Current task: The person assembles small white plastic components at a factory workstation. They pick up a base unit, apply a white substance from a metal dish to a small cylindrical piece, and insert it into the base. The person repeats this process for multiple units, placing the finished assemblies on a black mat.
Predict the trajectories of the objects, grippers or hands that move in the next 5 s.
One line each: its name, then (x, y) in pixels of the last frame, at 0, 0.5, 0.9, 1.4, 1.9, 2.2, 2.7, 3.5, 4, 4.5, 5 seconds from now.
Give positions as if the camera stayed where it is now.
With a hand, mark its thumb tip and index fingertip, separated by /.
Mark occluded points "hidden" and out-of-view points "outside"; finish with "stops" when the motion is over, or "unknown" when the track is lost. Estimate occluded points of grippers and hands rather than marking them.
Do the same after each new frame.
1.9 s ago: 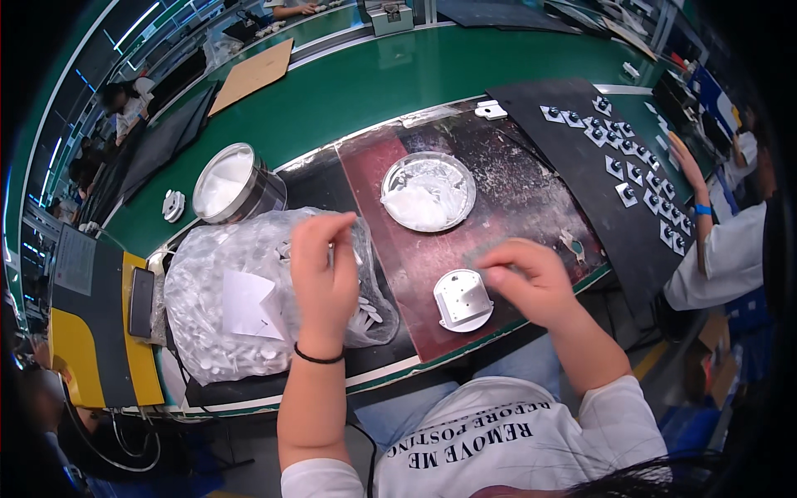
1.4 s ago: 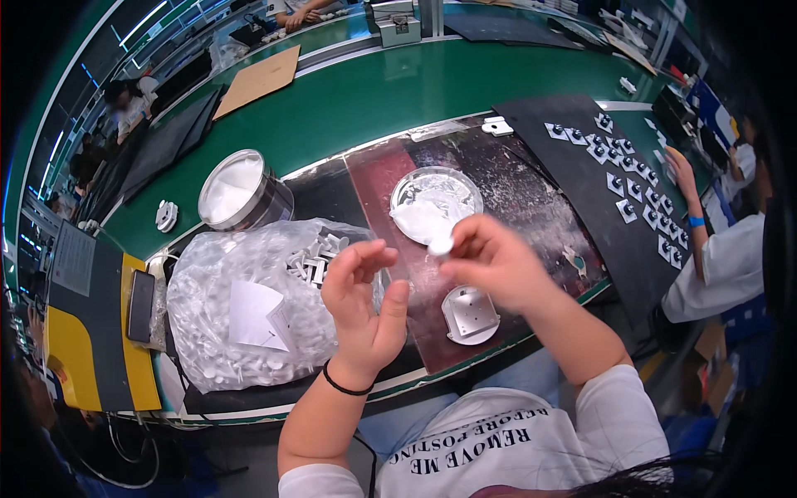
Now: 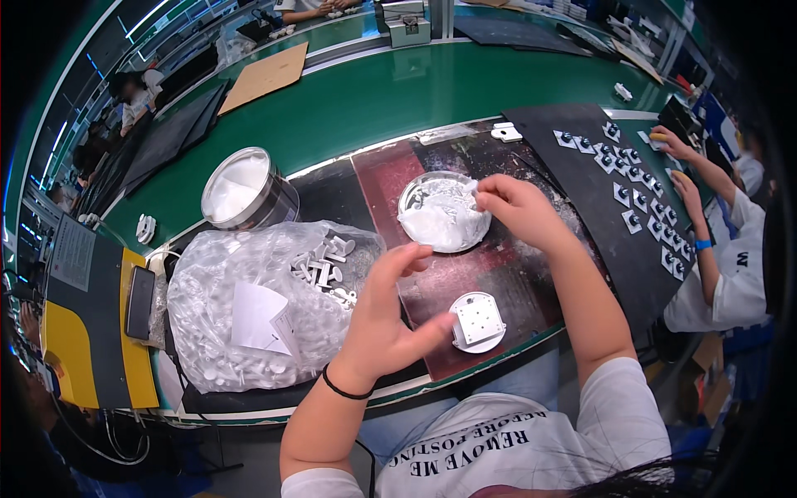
white round base with square plate: (477, 321) (478, 322) (480, 323) (481, 324) (480, 323) (482, 322) (484, 314) (400, 106) (393, 101) stops
white flat-headed plastic pin: (474, 189) (482, 282) (485, 284) (486, 284) (483, 287) (478, 294) (475, 292) (418, 91) hidden hidden hidden
left hand: (449, 321)/(417, 245) (466, 356)/(457, 252) (468, 355)/(462, 254) (471, 355)/(468, 258) (470, 355)/(466, 256) (471, 355)/(465, 255) (472, 349)/(455, 254) (465, 317)/(480, 286) (457, 314)/(457, 258) (424, 295)/(421, 249) (349, 272)/(341, 244)
right hand: (481, 201)/(476, 197) (479, 297)/(473, 284) (480, 299)/(477, 284) (480, 300)/(478, 286) (479, 303)/(477, 288) (490, 304)/(482, 287) (502, 305)/(486, 277) (427, 108)/(428, 110) (497, 153)/(487, 152) (491, 166)/(481, 163) (493, 170)/(484, 167)

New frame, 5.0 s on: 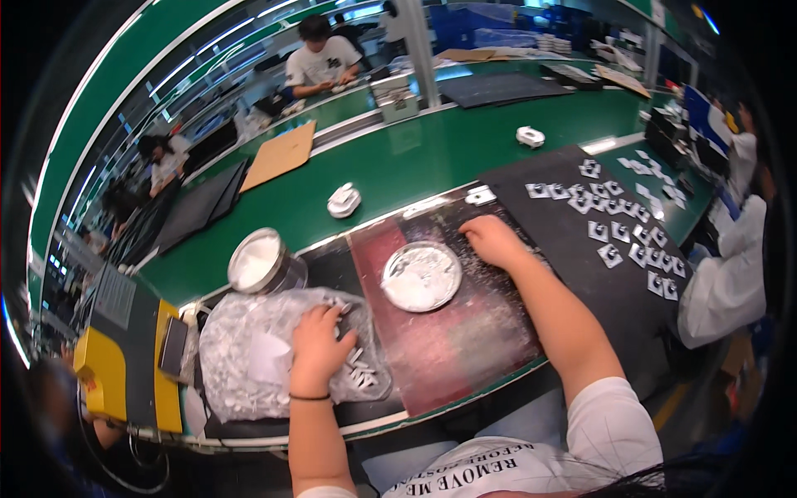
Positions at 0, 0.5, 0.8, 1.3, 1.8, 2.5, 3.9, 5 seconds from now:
white round plastic base: (530, 137) (530, 137) (530, 137) (530, 137) (530, 137) (530, 137) (431, 167) (414, 172)
left hand: (345, 330)/(339, 307) (343, 330)/(347, 313) (352, 328)/(352, 319) (353, 327)/(351, 322) (353, 325)/(351, 322) (356, 325)/(354, 321) (360, 325)/(359, 319) (370, 315)/(351, 301)

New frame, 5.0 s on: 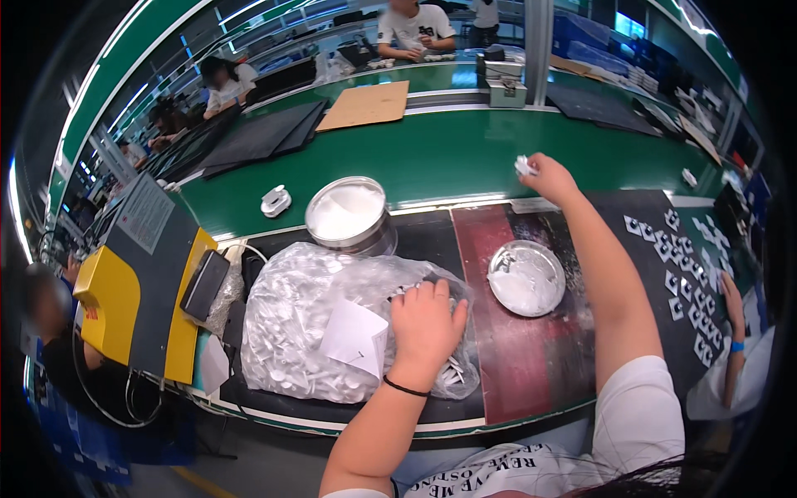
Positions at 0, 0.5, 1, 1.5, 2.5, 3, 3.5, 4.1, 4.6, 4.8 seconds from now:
white round plastic base: (526, 167) (562, 376) (568, 383) (570, 381) (564, 375) (558, 374) (549, 372) (544, 372) stops
square metal plate with black lens: hidden (678, 310) (678, 310) (669, 304) (646, 338) (645, 333) (606, 348) (536, 366) stops
left hand: (460, 305)/(442, 284) (530, 404)/(554, 334) (509, 382)/(541, 371) (504, 384)/(532, 350) (515, 401)/(538, 347) (520, 403)/(540, 340) (531, 398)/(540, 322) (530, 402)/(538, 321) stops
right hand: (523, 179)/(529, 164) (564, 346)/(544, 350) (650, 342)/(653, 329) (664, 314)/(677, 301) (637, 360)/(646, 350) (641, 351)/(648, 344) (592, 354)/(586, 346) (540, 354)/(543, 343) (540, 361)/(541, 354) (539, 360)/(541, 354)

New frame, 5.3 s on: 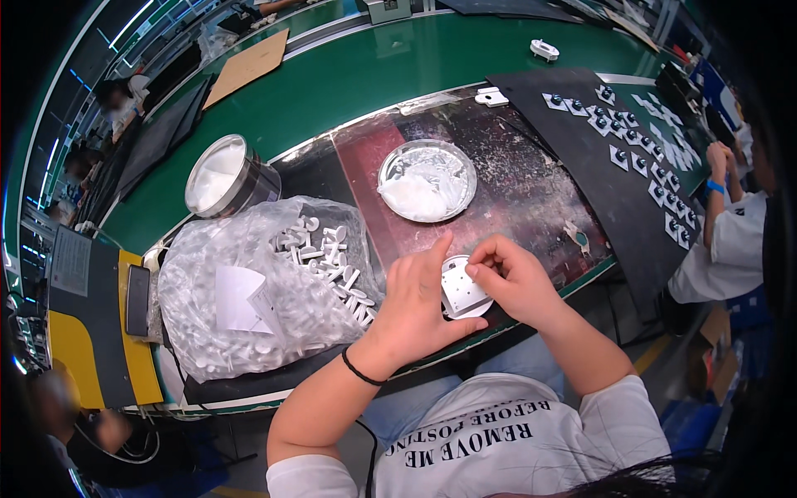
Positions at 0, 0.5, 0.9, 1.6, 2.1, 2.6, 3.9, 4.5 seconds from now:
white flat-headed plastic pin: hidden hidden hidden hidden hidden (411, 273) (436, 145) (452, 259)
left hand: (476, 325)/(445, 229) (476, 325)/(445, 231) (473, 324)/(446, 232) (354, 262)/(342, 242) (317, 224)/(312, 201) (410, 274)/(402, 222) (436, 281)/(402, 213) (466, 324)/(433, 219)
right hand: (470, 270)/(472, 264) (470, 269)/(473, 263) (465, 266)/(469, 258) (495, 266)/(492, 254) (506, 268)/(504, 259) (425, 293)/(417, 277) (460, 168)/(458, 165) (461, 264)/(453, 252)

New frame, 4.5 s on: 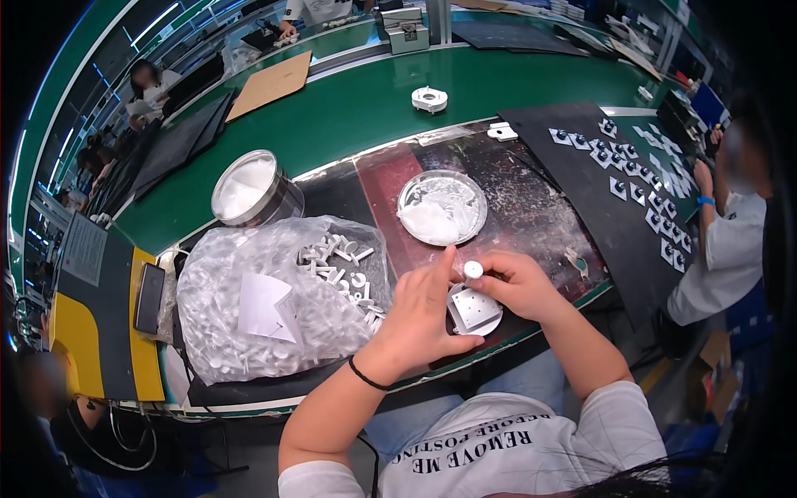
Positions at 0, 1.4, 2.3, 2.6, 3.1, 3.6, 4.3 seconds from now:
white round plastic base: (476, 311) (476, 308) (400, 117) (297, 140) stops
square metal plate with black lens: (474, 308) (473, 307) (408, 112) (376, 105) stops
white flat-headed plastic pin: (472, 270) (471, 276) (394, 97) (360, 93) stops
white round plastic base: (428, 100) (428, 100) (428, 100) (428, 100) (249, 137) (242, 154) (248, 169)
left hand: (473, 340)/(448, 242) (470, 340)/(451, 241) (431, 278)/(411, 218) (439, 277)/(416, 223) (417, 268)/(384, 229) (414, 262)/(390, 218) (410, 255)/(323, 218)
right hand: (471, 284)/(464, 273) (478, 288)/(468, 269) (426, 114)/(429, 117) (428, 108)/(428, 108) (330, 162)/(325, 144) (336, 142)/(331, 129) (361, 160)/(359, 122)

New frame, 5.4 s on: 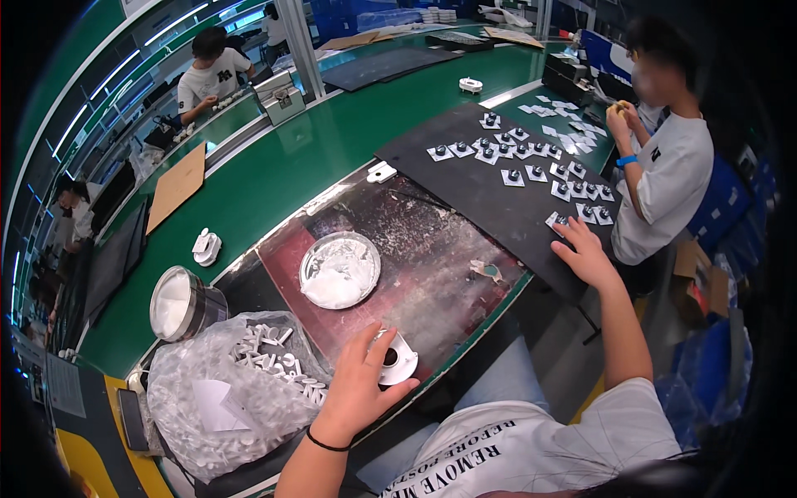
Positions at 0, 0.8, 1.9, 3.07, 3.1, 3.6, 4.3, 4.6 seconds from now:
square metal plate with black lens: (558, 223) (532, 259) (521, 270) (396, 358) (397, 358) (398, 356) stops
left hand: (414, 382)/(392, 330) (403, 378)/(355, 312) (403, 380)/(359, 316) (411, 378)/(364, 310) (411, 378)/(364, 310) (410, 379)/(364, 311) (355, 374)/(318, 324) (289, 360)/(286, 347)
right hand: (553, 249)/(557, 229) (542, 276)/(545, 267) (534, 267)/(532, 263) (395, 346)/(398, 339) (396, 346)/(399, 339) (395, 344)/(397, 336) (421, 321)/(422, 304) (437, 312)/(437, 302)

